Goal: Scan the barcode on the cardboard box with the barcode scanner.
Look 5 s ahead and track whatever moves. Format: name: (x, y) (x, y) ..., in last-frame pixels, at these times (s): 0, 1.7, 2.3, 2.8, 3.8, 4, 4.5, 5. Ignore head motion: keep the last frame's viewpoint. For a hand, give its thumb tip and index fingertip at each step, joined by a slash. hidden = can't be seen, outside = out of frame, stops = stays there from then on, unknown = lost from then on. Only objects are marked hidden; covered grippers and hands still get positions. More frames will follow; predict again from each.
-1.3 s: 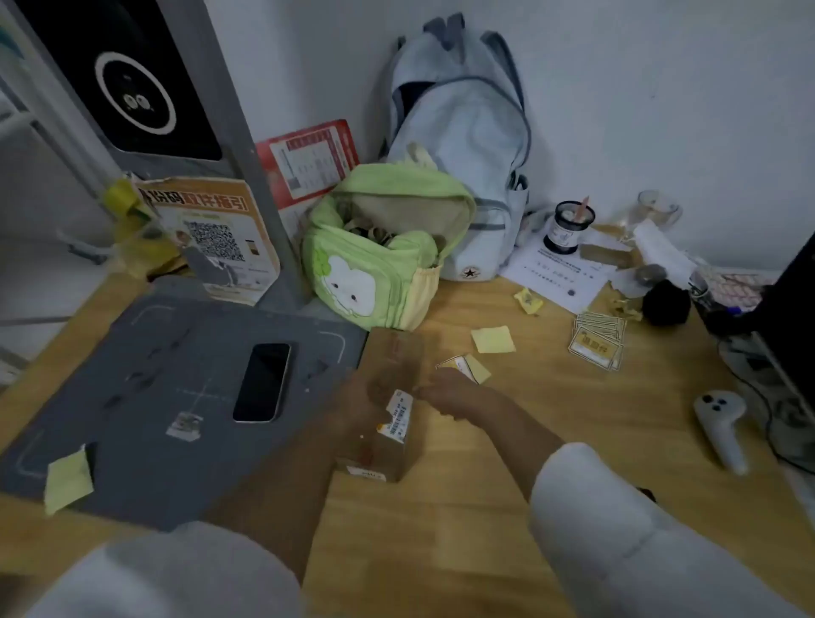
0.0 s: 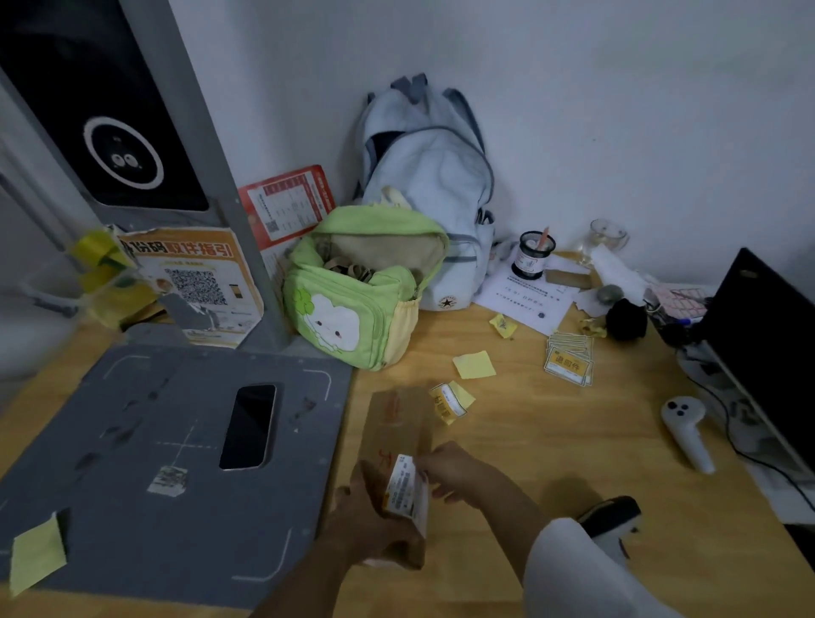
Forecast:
brown cardboard box: (393, 469) (499, 465) (489, 479) (485, 483) (478, 483) (484, 495) (497, 484) (501, 480)
handheld barcode scanner: (611, 525) (641, 514) (524, 521) (523, 529) (527, 489) (581, 482) (625, 554) (607, 568)
left hand: (423, 538)/(379, 471) (456, 504)/(458, 453) (433, 522)/(439, 477) (434, 519)/(433, 494) (446, 506)/(438, 495) (443, 513)/(437, 499) (437, 515)/(434, 514) (445, 499)/(439, 499)
right hand: (417, 460)/(419, 476) (594, 468)/(579, 489) (500, 480)/(492, 518) (504, 488)/(502, 530) (508, 497)/(507, 495) (559, 493)/(557, 492) (596, 578)/(619, 577) (597, 568)/(614, 582)

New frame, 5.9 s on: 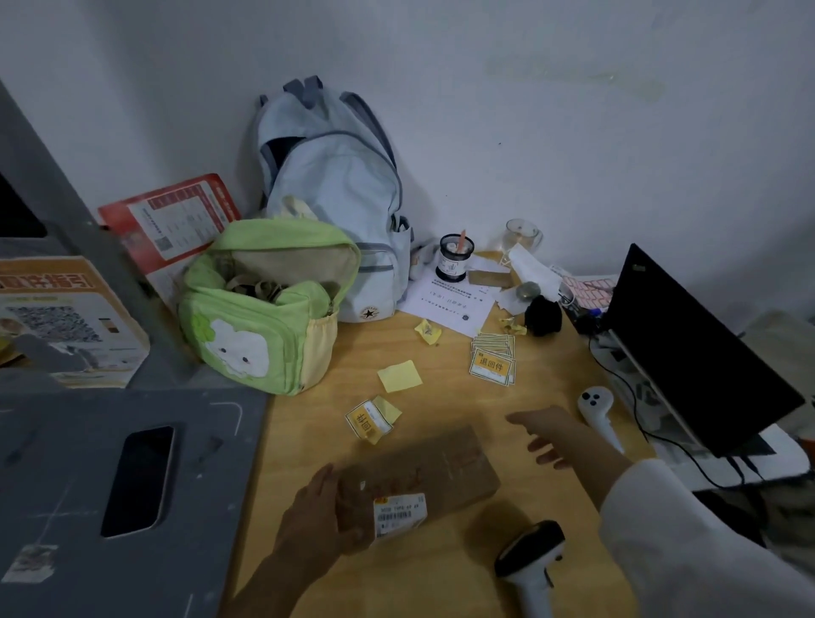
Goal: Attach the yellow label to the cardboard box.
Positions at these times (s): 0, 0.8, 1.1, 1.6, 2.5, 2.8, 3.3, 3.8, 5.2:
yellow printed label: (492, 366) (486, 364) (485, 362) (487, 376) (449, 331) (421, 289) (436, 257) (451, 239) (391, 227)
left hand: (366, 530)/(338, 461) (345, 461)/(349, 481) (346, 457)/(352, 479) (348, 462)/(348, 486) (374, 392)/(371, 386) (406, 288)/(383, 262) (406, 242)/(400, 220) (410, 251)/(403, 226) (385, 203)/(402, 208)
right hand: (503, 415)/(527, 432) (496, 365)/(495, 354) (486, 375)/(500, 364) (494, 372)/(492, 373) (447, 315)/(442, 310) (418, 271)/(411, 262) (435, 236)/(423, 223) (453, 213)/(439, 204) (392, 195)/(385, 203)

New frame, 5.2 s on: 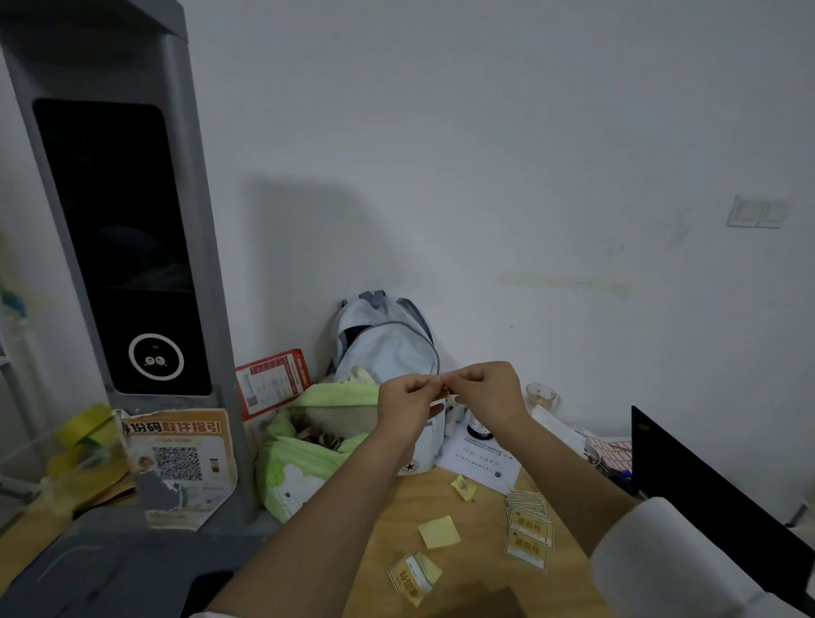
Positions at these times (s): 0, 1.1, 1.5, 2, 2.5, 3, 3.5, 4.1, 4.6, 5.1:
yellow printed label: (443, 392) (439, 400) (447, 394) (460, 398) (473, 407) (480, 442) (489, 497) (472, 486) (449, 489) (450, 524)
pale yellow backing paper: hidden (431, 393) (420, 397) (407, 408) (414, 475) (420, 531) (452, 560) (455, 584) stops
left hand: (440, 379)/(450, 382) (419, 404)/(426, 401) (395, 409)/(402, 404) (377, 428)/(385, 423) (368, 463)/(380, 459) (410, 529)/(420, 532) (441, 547)/(450, 557) (490, 514)/(480, 486) (445, 488)/(436, 475) (439, 518)/(431, 518)
right hand: (445, 374)/(440, 378) (447, 385)/(436, 396) (471, 384)/(463, 394) (498, 390)/(485, 399) (498, 400)/(488, 406) (497, 437)/(492, 445) (504, 488)/(499, 495) (484, 487)/(482, 499) (460, 476)/(460, 477) (470, 509)/(469, 505)

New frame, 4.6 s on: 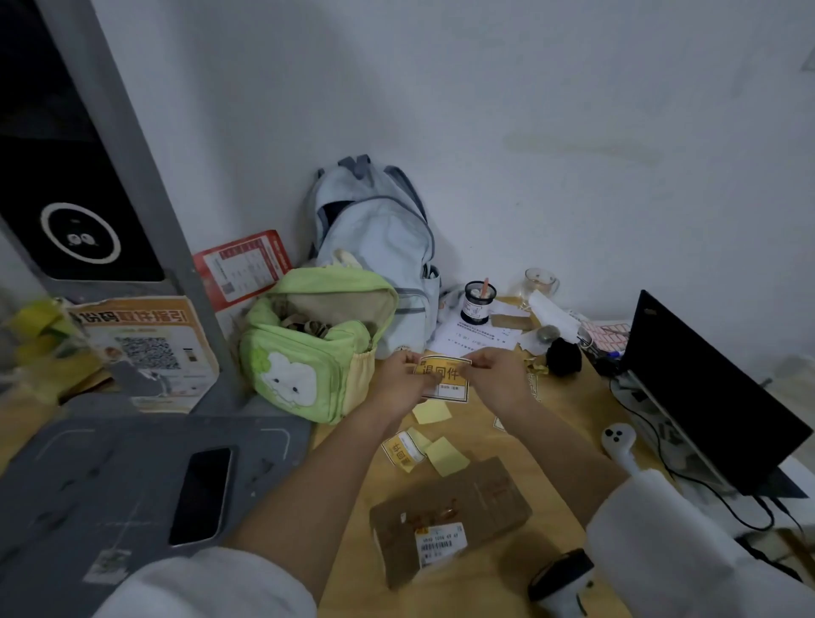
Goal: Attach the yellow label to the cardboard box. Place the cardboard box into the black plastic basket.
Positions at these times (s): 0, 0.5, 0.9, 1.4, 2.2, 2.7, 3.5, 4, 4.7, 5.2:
brown cardboard box: (450, 520) (450, 520) (450, 520) (450, 520) (450, 520) (451, 504) (446, 505) (476, 450) (772, 267) outside
yellow printed label: (444, 377) (445, 411) (440, 457) (439, 515) (439, 533) (439, 528) (436, 528) (456, 458) (699, 268) outside
left hand: (440, 377)/(431, 364) (433, 405)/(425, 406) (425, 462)/(419, 455) (414, 515)/(412, 510) (413, 527)/(414, 524) (422, 539)/(414, 520) (421, 527)/(391, 531) (441, 444)/(403, 451) (660, 239)/(594, 233) outside
right hand: (458, 365)/(457, 366) (467, 396)/(465, 392) (459, 445)/(466, 405) (470, 500)/(455, 494) (465, 518)/(459, 501) (457, 519)/(458, 506) (467, 488)/(509, 494) (496, 447)/(542, 444) outside unknown

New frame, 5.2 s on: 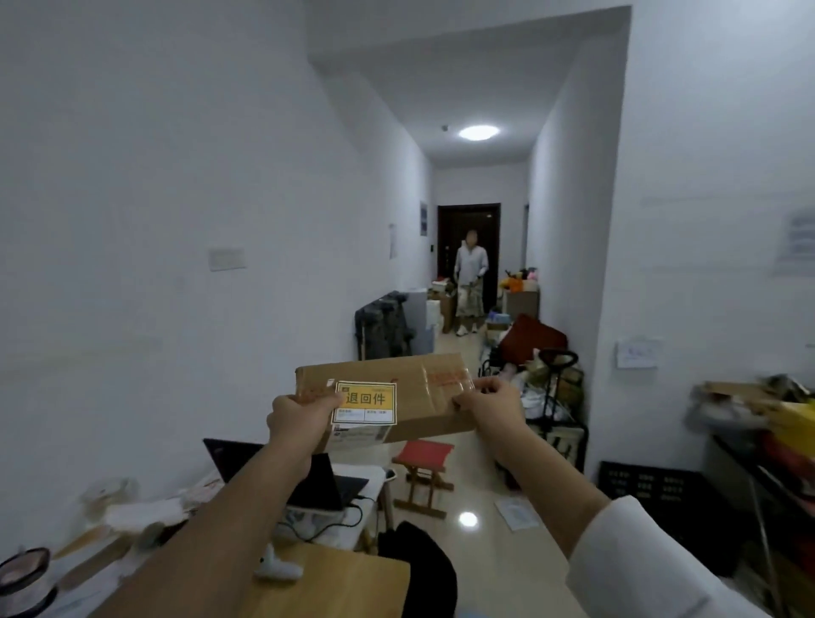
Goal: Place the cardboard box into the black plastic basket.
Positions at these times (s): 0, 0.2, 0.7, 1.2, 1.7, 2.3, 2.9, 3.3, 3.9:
brown cardboard box: (386, 399) (460, 395) (642, 415) outside outside outside (765, 350) (748, 318) (718, 311)
yellow printed label: (365, 403) (440, 400) (611, 413) outside outside (801, 372) (743, 350) (732, 317) (704, 312)
left hand: (346, 389)/(317, 399) (425, 387)/(394, 396) (593, 403)/(541, 401) outside/(720, 451) outside/(803, 442) (774, 362)/(745, 360) (730, 340)/(699, 344) (722, 311)/(698, 315) (694, 307)/(680, 310)
right hand: (455, 395)/(463, 389) (533, 394)/(542, 385) (740, 424)/(763, 410) outside outside outside outside (794, 321)/(799, 317) (753, 314)/(757, 312)

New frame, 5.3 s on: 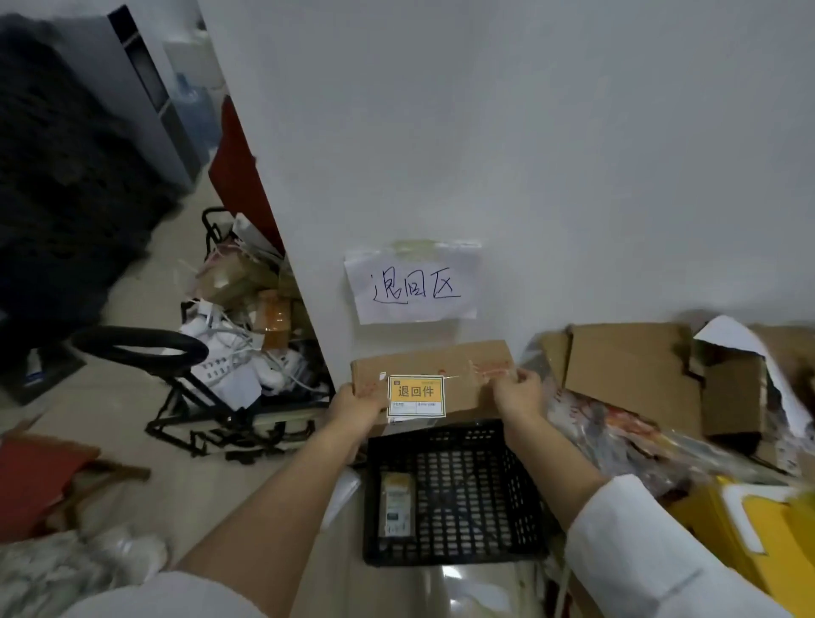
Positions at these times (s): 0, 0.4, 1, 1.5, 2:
brown cardboard box: (434, 385) (417, 437) (430, 489) (430, 512) (424, 499)
yellow printed label: (415, 395) (401, 443) (417, 498) (420, 521) (430, 503)
left hand: (395, 392)/(382, 393) (386, 423)/(377, 431) (400, 495)/(397, 489) (409, 516)/(401, 513) (409, 511)/(404, 507)
right hand: (502, 375)/(508, 370) (450, 440)/(471, 435) (457, 496)/(474, 488) (449, 518)/(463, 513) (447, 507)/(465, 502)

